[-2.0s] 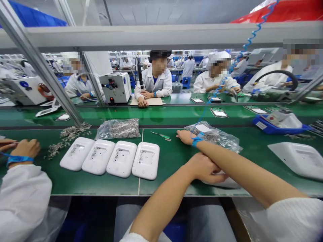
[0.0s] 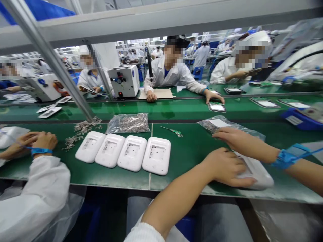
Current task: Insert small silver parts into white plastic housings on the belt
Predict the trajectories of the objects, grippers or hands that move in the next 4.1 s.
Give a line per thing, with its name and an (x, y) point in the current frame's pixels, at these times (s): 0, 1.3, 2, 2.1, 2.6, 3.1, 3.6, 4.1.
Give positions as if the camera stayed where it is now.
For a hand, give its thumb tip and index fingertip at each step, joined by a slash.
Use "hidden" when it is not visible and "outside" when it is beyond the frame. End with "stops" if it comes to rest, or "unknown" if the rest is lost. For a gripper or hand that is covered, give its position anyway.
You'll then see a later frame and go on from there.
white plastic housing: (250, 172) (236, 168) (246, 175) (250, 175) (241, 168) (239, 166) stops
left hand: (254, 179)/(237, 167) (223, 157)/(227, 157) (235, 171)/(228, 172) (236, 172)/(229, 172) (233, 171)/(227, 171) (243, 179)/(232, 175) stops
right hand: (225, 137)/(213, 138) (233, 152)/(232, 155) (231, 155)/(232, 157) (233, 155)/(231, 157) (231, 152)/(230, 153) (232, 152)/(230, 152) (234, 154)/(233, 156) (235, 154)/(235, 156)

